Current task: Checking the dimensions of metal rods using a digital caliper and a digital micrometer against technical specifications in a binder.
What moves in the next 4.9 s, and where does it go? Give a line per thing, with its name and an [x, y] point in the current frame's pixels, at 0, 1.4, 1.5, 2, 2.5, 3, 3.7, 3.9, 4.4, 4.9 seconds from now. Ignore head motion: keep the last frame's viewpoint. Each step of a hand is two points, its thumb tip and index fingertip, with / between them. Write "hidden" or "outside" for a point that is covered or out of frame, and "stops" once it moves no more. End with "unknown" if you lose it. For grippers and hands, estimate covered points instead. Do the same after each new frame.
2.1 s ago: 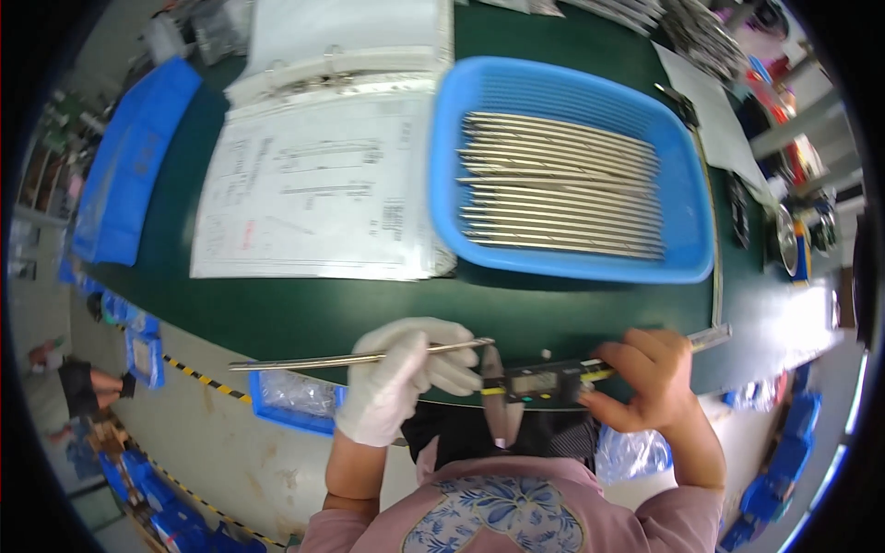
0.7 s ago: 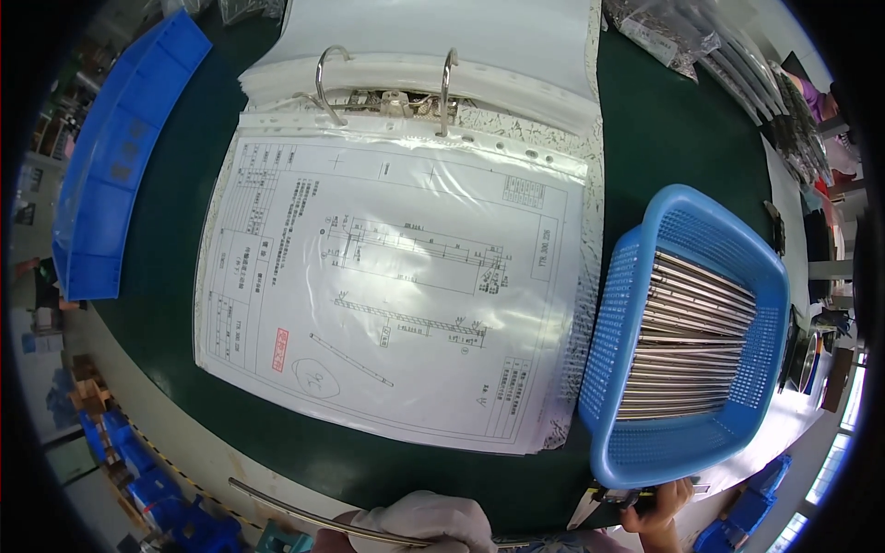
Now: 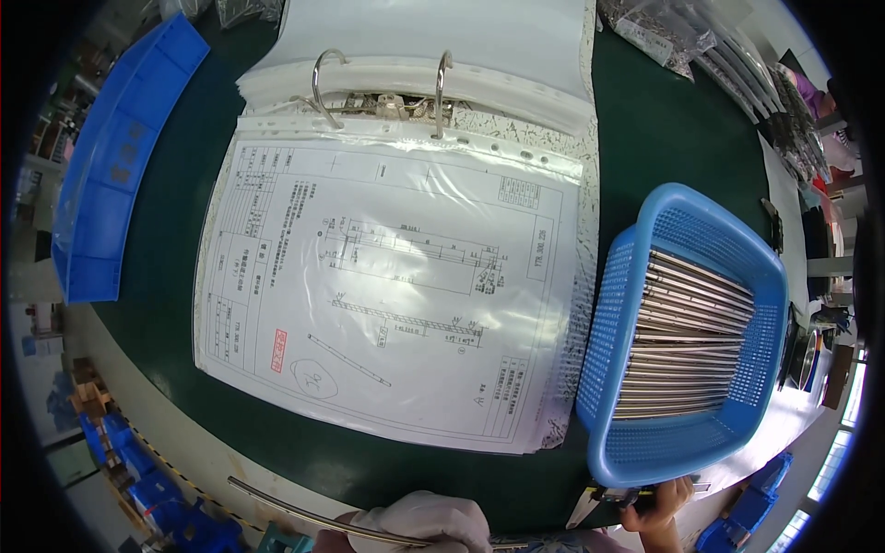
metal rod: [371, 534] [372, 535] [371, 534] [371, 533] [373, 533] [374, 534] [435, 515] [459, 525] [474, 531] [472, 532]
digital caliper: [629, 495] [629, 494] [629, 494] [630, 493] [630, 494] [632, 494] [630, 499] [617, 515] stops
left hand: [469, 550]/outside [469, 552]/outside [470, 552]/outside outside outside outside [504, 498]/[519, 502] [521, 504]/[536, 505] [532, 508]/[537, 509] [528, 512]/[537, 511]
right hand: [624, 505]/[653, 466] [623, 505]/[654, 466] [623, 504]/[655, 465] [625, 504]/[656, 465] [625, 506]/[660, 464] [625, 505]/[658, 462] [622, 511]/[656, 489] [616, 527]/[653, 501] stops

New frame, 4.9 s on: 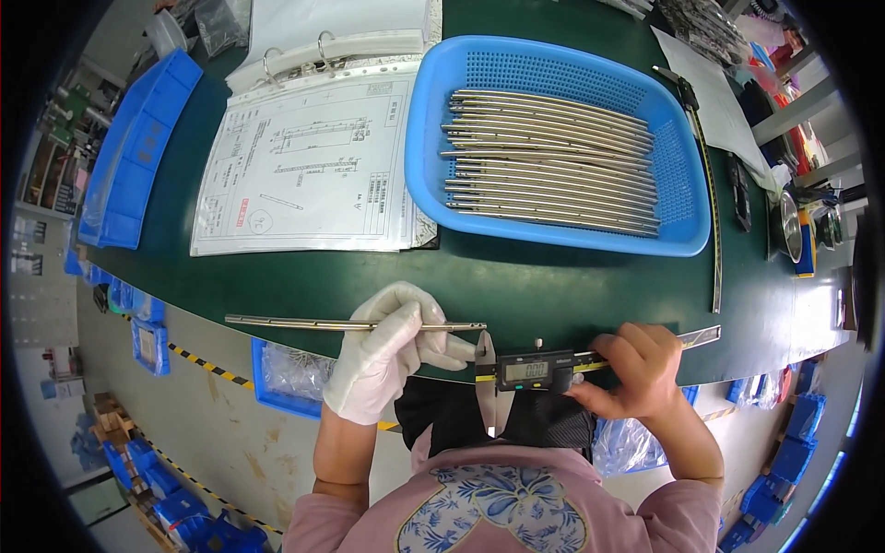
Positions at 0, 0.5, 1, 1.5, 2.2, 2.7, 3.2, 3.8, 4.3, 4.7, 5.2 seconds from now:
metal rod: [355, 326] [354, 328] [356, 330] [354, 337] [354, 336] [358, 342] [447, 339] [467, 328] [475, 329] stops
digital caliper: [567, 366] [565, 367] [563, 369] [542, 370] [541, 370] [549, 379] [586, 373] [540, 377] [483, 371] [483, 369] [475, 370]
left hand: [409, 305]/[428, 319] [414, 307]/[428, 324] [411, 307]/[429, 320] [421, 311]/[437, 319] [421, 315]/[434, 325] [440, 317]/[456, 327] [407, 300]/[470, 322] [374, 286]/[432, 306] [384, 291]/[452, 286] stops
right hand: [567, 383]/[605, 350] [574, 381]/[601, 348] [569, 382]/[604, 352] [543, 387]/[588, 358] [552, 387]/[578, 351] [554, 392]/[587, 357] [603, 339]/[606, 331] [544, 395]/[566, 355] [485, 393]/[516, 357] [489, 388]/[511, 354] [486, 387]/[508, 353]

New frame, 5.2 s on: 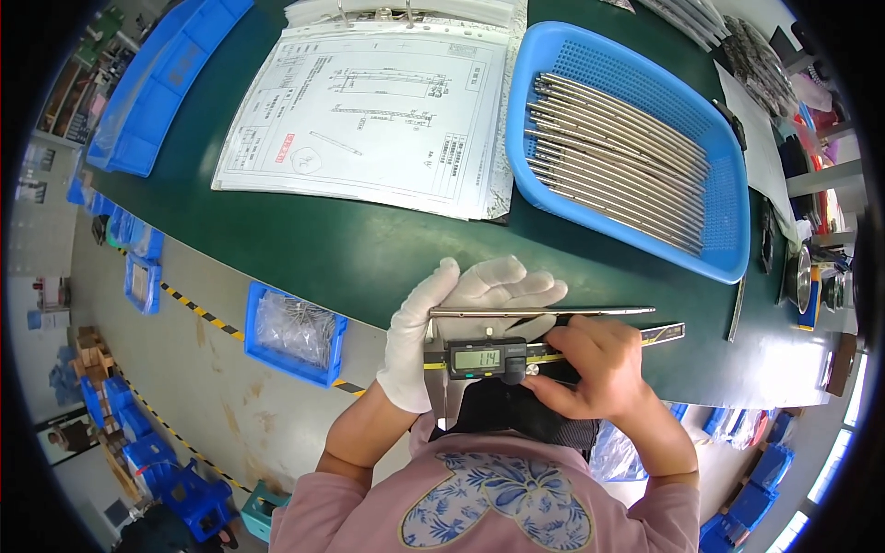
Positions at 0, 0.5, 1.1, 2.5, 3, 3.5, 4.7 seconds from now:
metal rod: [542, 311] [542, 311] [544, 312] [493, 282] [490, 290] [483, 281] [492, 281]
digital caliper: [520, 357] [522, 354] [532, 354] [591, 361] [590, 366] [593, 371] [588, 374]
left hand: [448, 259]/[519, 264] [446, 255]/[520, 261] [446, 257]/[522, 267] [393, 244]/[434, 238] [390, 253]/[429, 226] [396, 248]/[422, 236] [360, 233]/[408, 238]
right hand: [528, 376]/[556, 344] [524, 375]/[557, 345] [526, 380]/[569, 351] [584, 382]/[626, 362] [581, 384]/[624, 362] [569, 396]/[624, 369] [564, 395]/[620, 376]

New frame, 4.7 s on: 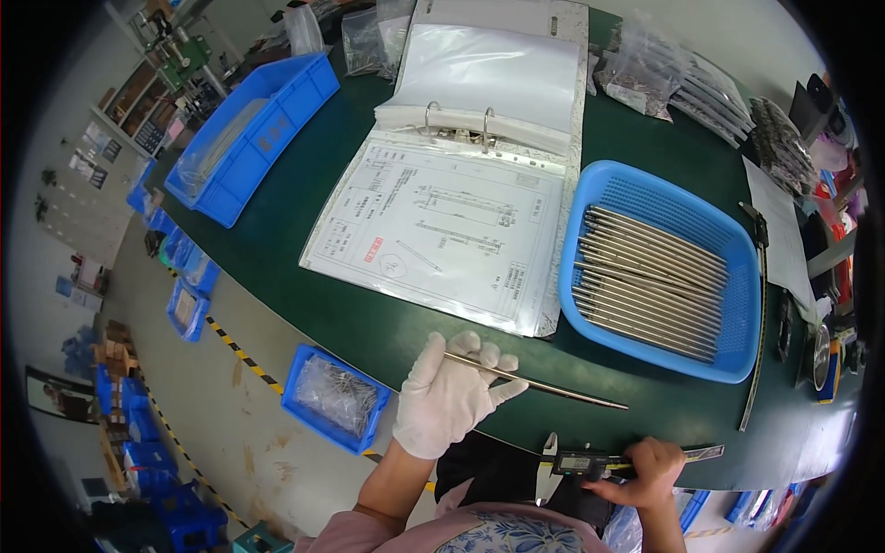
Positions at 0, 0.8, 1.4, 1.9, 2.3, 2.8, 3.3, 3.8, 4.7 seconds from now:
metal rod: [535, 384] [536, 389] [538, 390] [550, 390] [532, 388] [528, 387] [536, 390] [545, 403] [505, 365]
digital caliper: [606, 463] [607, 464] [607, 467] [618, 467] [628, 460] [626, 460] [626, 463] [801, 297] hidden
left hand: [435, 335]/[474, 346] [448, 344]/[460, 368] [449, 344]/[462, 366] [442, 341]/[457, 360] [441, 341]/[463, 363] [435, 339]/[461, 363] [448, 349]/[460, 374] [433, 352]/[473, 379] [467, 331]/[517, 365]
right hand: [583, 479]/[634, 465] [582, 480]/[636, 465] [582, 483]/[639, 471] [599, 482]/[647, 468] [600, 476]/[651, 462] [600, 475]/[652, 463] [600, 478]/[652, 464] [791, 328]/[793, 337] unknown

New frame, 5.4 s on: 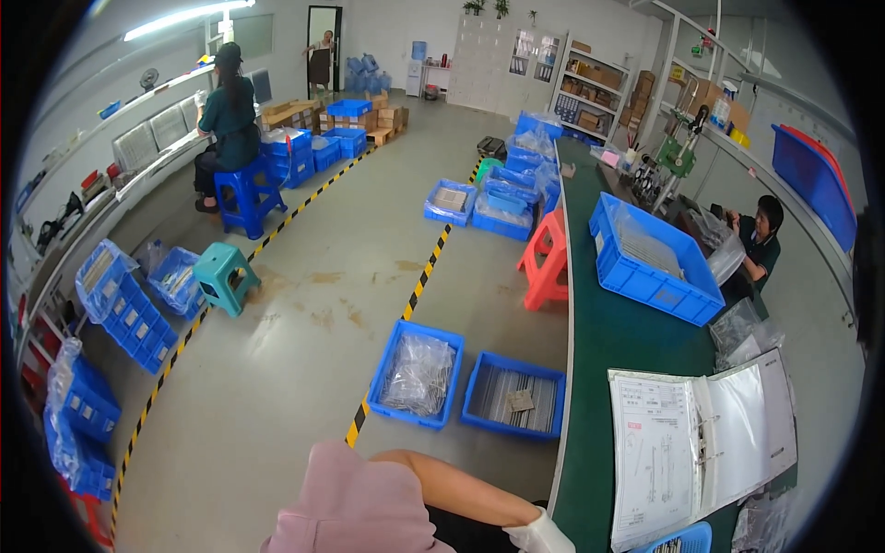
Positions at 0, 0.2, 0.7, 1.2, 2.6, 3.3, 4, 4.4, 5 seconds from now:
metal rod: [620, 545] [629, 548] outside [726, 518] [713, 526] stops
left hand: outside outside outside [725, 544]/outside outside stops

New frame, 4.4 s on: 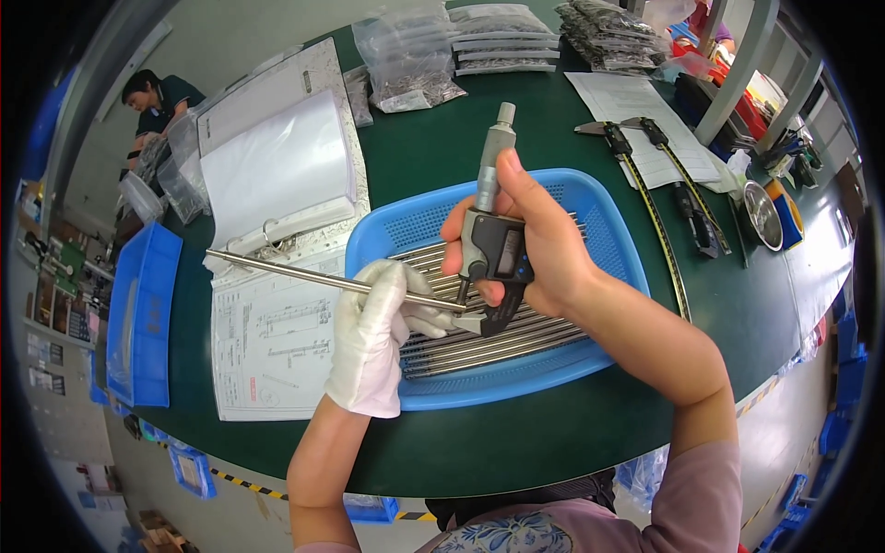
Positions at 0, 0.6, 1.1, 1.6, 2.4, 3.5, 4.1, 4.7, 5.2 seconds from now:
metal rod: [336, 282] [337, 282] [343, 278] [347, 254] [348, 254] hidden [347, 254] [348, 264] [339, 274]
digital micrometer: [492, 235] [498, 235] [499, 235] [518, 236] [513, 235] [511, 236] [513, 237] [502, 238] [492, 238]
left hand: [392, 266]/[419, 283] [393, 263]/[420, 283] [398, 261]/[426, 280] [416, 251]/[443, 279] [416, 251]/[441, 282] unknown
right hand: [514, 141]/[447, 234] [513, 149]/[452, 233] [519, 152]/[457, 233] [539, 151]/[483, 213] [529, 165]/[485, 216] [526, 169]/[483, 218] [524, 171]/[482, 218] [518, 168]/[476, 226] [513, 156]/[457, 230]

